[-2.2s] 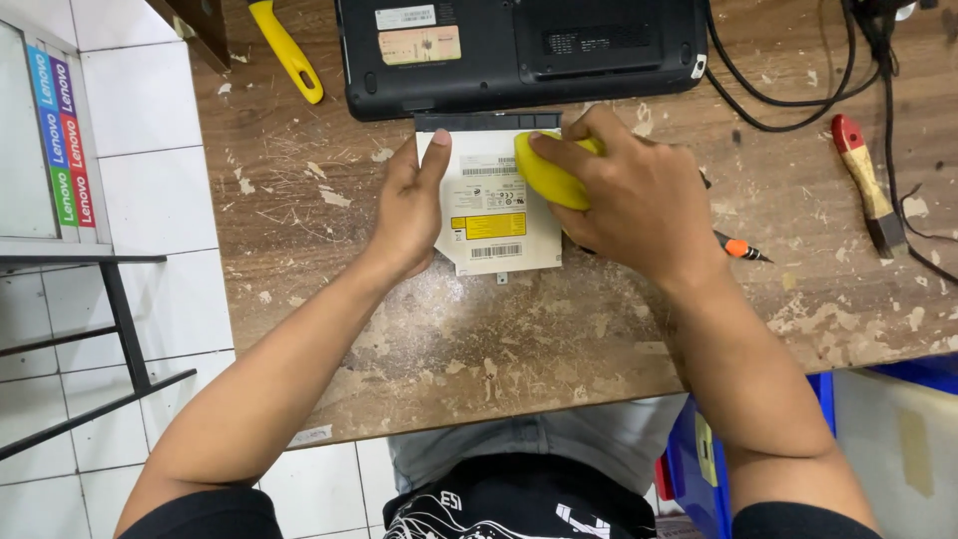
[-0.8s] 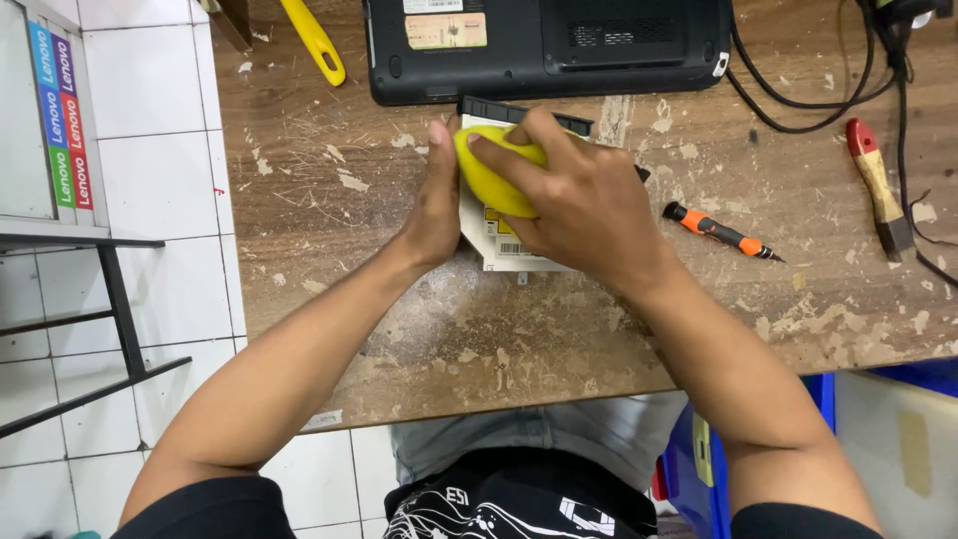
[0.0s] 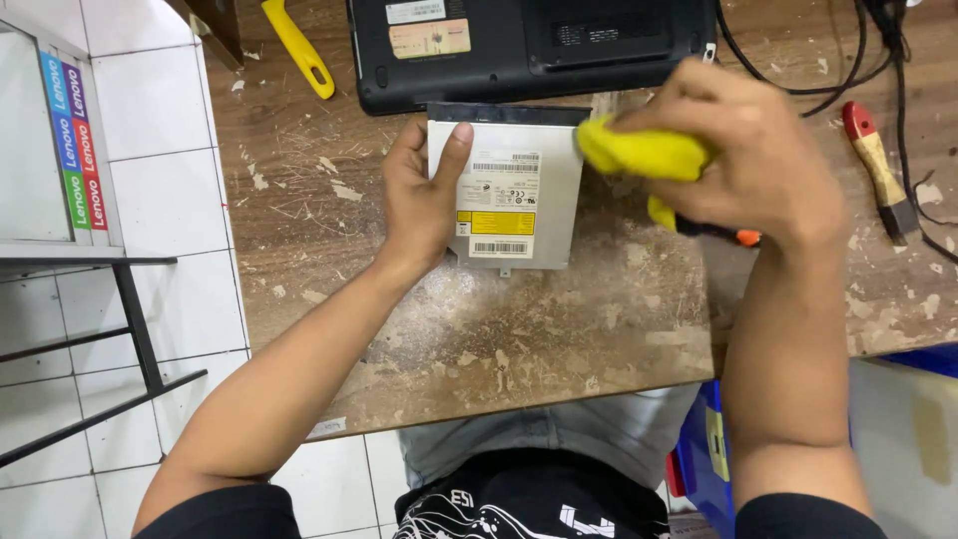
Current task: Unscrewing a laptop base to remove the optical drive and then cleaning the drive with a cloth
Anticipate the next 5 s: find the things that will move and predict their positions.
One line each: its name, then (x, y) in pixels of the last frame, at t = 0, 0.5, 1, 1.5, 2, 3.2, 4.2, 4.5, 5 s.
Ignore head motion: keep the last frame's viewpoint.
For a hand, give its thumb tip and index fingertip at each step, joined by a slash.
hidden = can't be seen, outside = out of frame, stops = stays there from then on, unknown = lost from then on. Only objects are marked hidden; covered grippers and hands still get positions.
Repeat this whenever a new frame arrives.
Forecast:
silver optical drive with black bezel: (506, 189) (497, 176) (451, 135) (471, 153) (463, 195) (471, 198) (489, 224) (488, 213) (417, 167)
yellow cleaning cloth: (647, 157) (606, 152) (605, 235) (574, 195) (511, 223) (549, 167) (515, 202) (492, 227) (475, 267)
left hand: (464, 130)/(463, 136) (410, 115)/(445, 133) (370, 102)/(407, 115) (435, 116)/(435, 117) (431, 151)/(538, 138) (435, 216)/(517, 154) (427, 171)/(550, 183) (414, 169)/(535, 152) (312, 125)/(476, 87)
right hand: (653, 167)/(616, 127) (582, 139)/(588, 90) (586, 256)/(561, 221) (546, 201)/(530, 128) (495, 239)/(475, 188) (539, 180)/(532, 124) (503, 213)/(481, 169) (486, 244)/(456, 211) (476, 281)/(436, 255)

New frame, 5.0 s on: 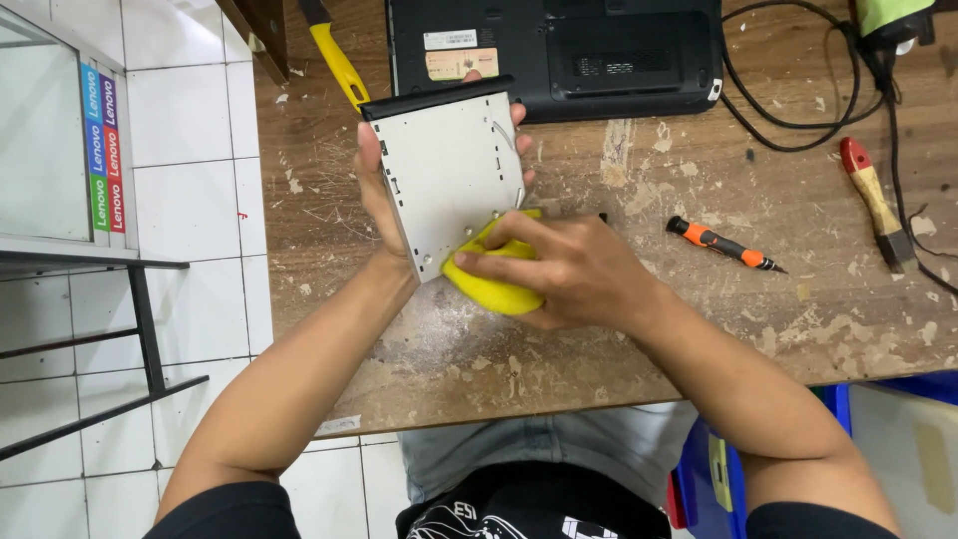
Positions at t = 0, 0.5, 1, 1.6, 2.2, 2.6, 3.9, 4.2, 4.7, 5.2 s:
silver optical drive with black bezel: (449, 177) (490, 207) (486, 202) (451, 172) (479, 187) (500, 204) (485, 190) (519, 224) (525, 219) (501, 206)
yellow cleaning cloth: (495, 273) (565, 182) (582, 165) (551, 207) (577, 193) (589, 170) (581, 188) (535, 208) (560, 193) (579, 175)
left hand: (359, 133)/(506, 108) (418, 140)/(527, 115) (413, 135)/(524, 108) (363, 126)/(498, 94) (394, 131)/(510, 95) (428, 150)/(535, 116) (406, 136)/(504, 94) (467, 166)/(564, 164) (448, 155)/(588, 171) (409, 139)/(552, 110)
right hand: (495, 288)/(462, 258) (558, 198)/(550, 143) (585, 176)/(564, 132) (569, 220)/(531, 192) (586, 203)/(553, 170) (592, 175)/(575, 140) (582, 202)/(559, 160) (523, 223)/(508, 184) (548, 203)/(536, 168) (570, 185)/(569, 147)

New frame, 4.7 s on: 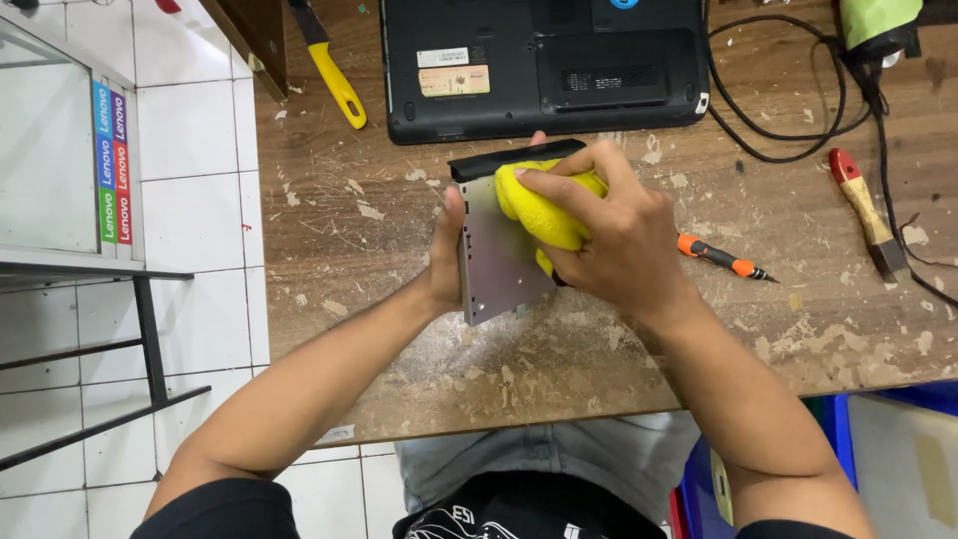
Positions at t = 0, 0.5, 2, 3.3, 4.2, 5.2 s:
silver optical drive with black bezel: (509, 232) (487, 220) (479, 196) (491, 224) (504, 238) (500, 234)
yellow cleaning cloth: (545, 207) (564, 189) (481, 282) (557, 194) (540, 213) (535, 232)
left hand: (432, 172)/(570, 185) (396, 156)/(535, 127) (396, 185)/(489, 120) (414, 172)/(515, 134) (464, 207)/(551, 208) (473, 237)/(536, 196)
right hand: (534, 217)/(520, 183) (557, 198)/(554, 162) (478, 288)/(452, 273) (568, 210)/(534, 169) (539, 217)/(519, 185) (520, 229)/(516, 201)

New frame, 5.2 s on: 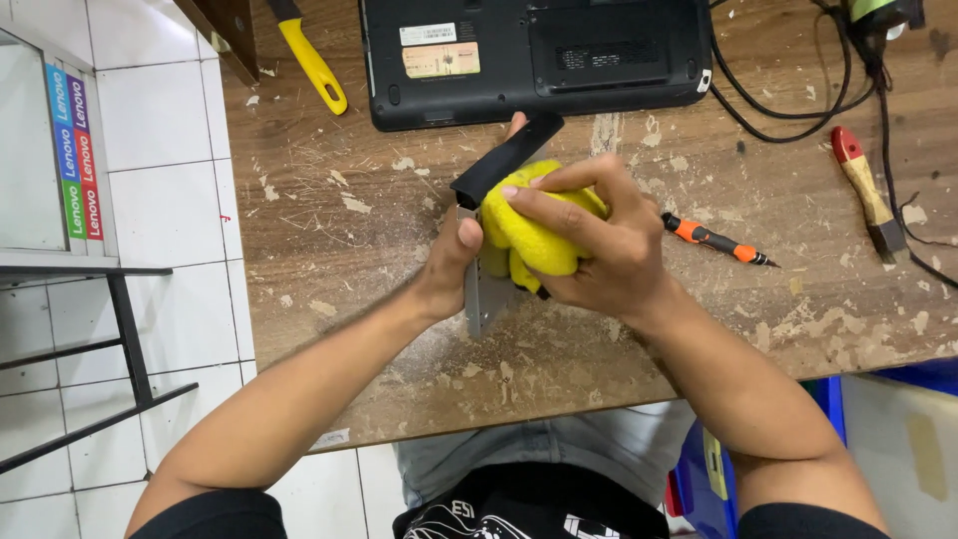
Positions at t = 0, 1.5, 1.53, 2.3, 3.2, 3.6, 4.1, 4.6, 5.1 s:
silver optical drive with black bezel: (498, 228) (441, 172) (442, 172) (484, 203) (454, 197) (479, 213) (451, 182) (452, 177) (489, 214)
yellow cleaning cloth: (536, 226) (538, 215) (539, 212) (494, 259) (539, 217) (579, 159) (553, 195) (557, 206) (581, 166)
left hand: (470, 234)/(534, 185) (336, 129)/(469, 84) (339, 130)/(470, 85) (389, 144)/(515, 133) (352, 165)/(500, 122) (387, 153)/(506, 109) (350, 141)/(510, 108) (343, 135)/(506, 102) (405, 172)/(517, 115)
right hand: (519, 222)/(516, 194) (536, 236)/(512, 202) (535, 233)/(513, 198) (505, 284)/(469, 250) (535, 244)/(515, 197) (587, 183)/(567, 131) (558, 206)/(533, 183) (557, 219)/(534, 188) (575, 175)/(566, 139)

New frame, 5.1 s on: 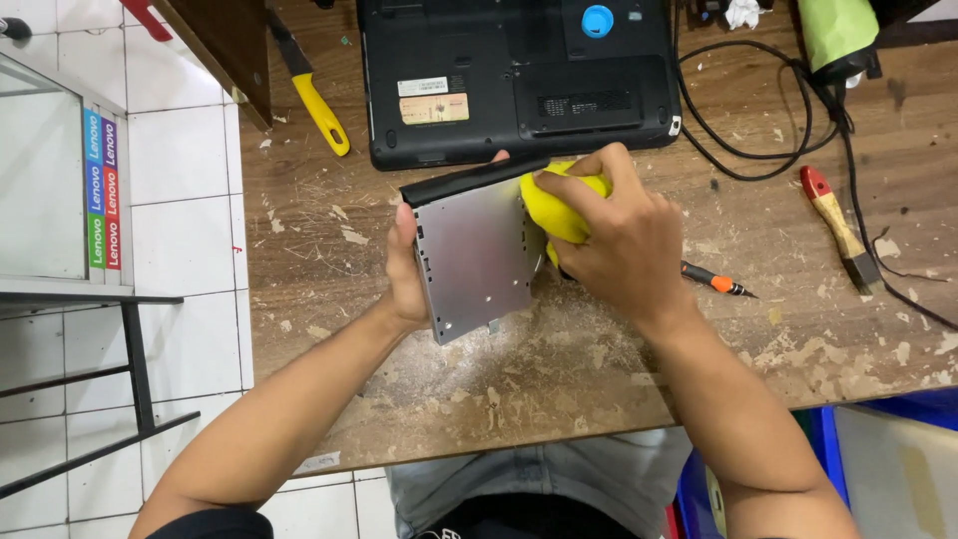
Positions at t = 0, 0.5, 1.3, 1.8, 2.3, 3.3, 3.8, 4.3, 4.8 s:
silver optical drive with black bezel: (474, 249) (463, 238) (460, 231) (482, 251) (467, 238) (442, 212) (481, 256) (447, 222) (458, 231)
yellow cleaning cloth: (560, 205) (551, 210) (545, 215) (563, 209) (555, 209) (556, 231) (517, 234) (469, 306) (502, 260)
left hand: (396, 210)/(502, 159) (381, 196)/(479, 148) (378, 192)/(479, 148) (414, 215)/(509, 213) (390, 187)/(502, 152) (356, 180)/(460, 130) (388, 197)/(513, 185) (345, 164)/(471, 158) (373, 184)/(483, 160)
right hand: (556, 213)/(545, 181) (563, 227)/(544, 190) (552, 227)/(533, 194) (544, 212)/(565, 191) (546, 221)/(549, 186) (562, 238)/(537, 215) (510, 247)/(486, 217) (480, 321)/(434, 317) (506, 280)/(476, 255)

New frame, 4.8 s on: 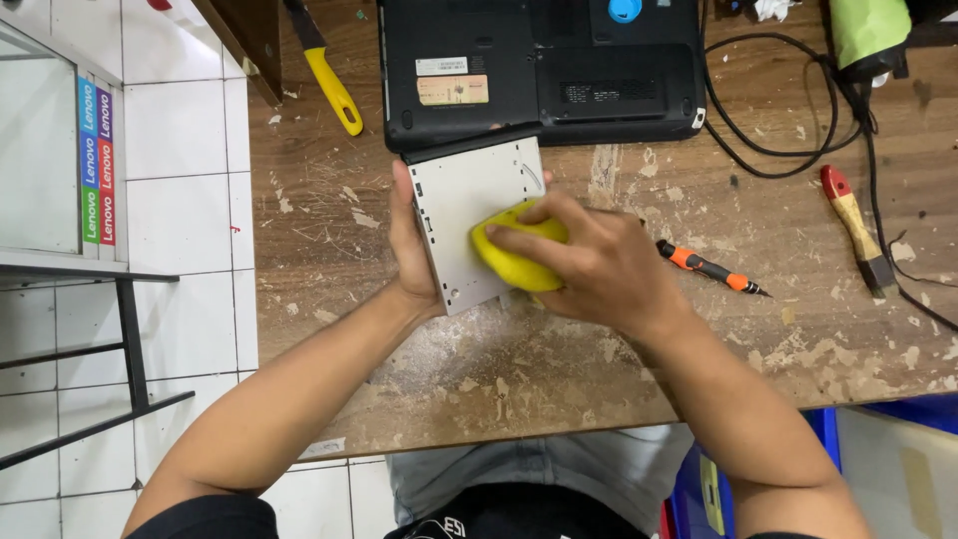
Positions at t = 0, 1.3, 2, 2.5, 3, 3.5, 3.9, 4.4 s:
silver optical drive with black bezel: (479, 219) (509, 221) (482, 195) (465, 185) (457, 177) (459, 170) (488, 209) (470, 191)
yellow cleaning cloth: (521, 250) (606, 171) (575, 208) (558, 205) (559, 209) (580, 217) (561, 198) (553, 211)
left hand: (393, 166)/(508, 145) (488, 191)/(498, 204) (451, 144)/(450, 176) (429, 135)/(441, 177) (418, 122)/(432, 169) (410, 125)/(406, 156) (486, 168)/(460, 163) (449, 157)/(429, 155)
right hand: (524, 270)/(496, 244) (595, 174)/(590, 141) (559, 198)/(549, 164) (546, 207)/(540, 187) (555, 221)/(538, 211) (569, 231)/(549, 216) (568, 205)/(544, 184) (555, 217)/(544, 206)

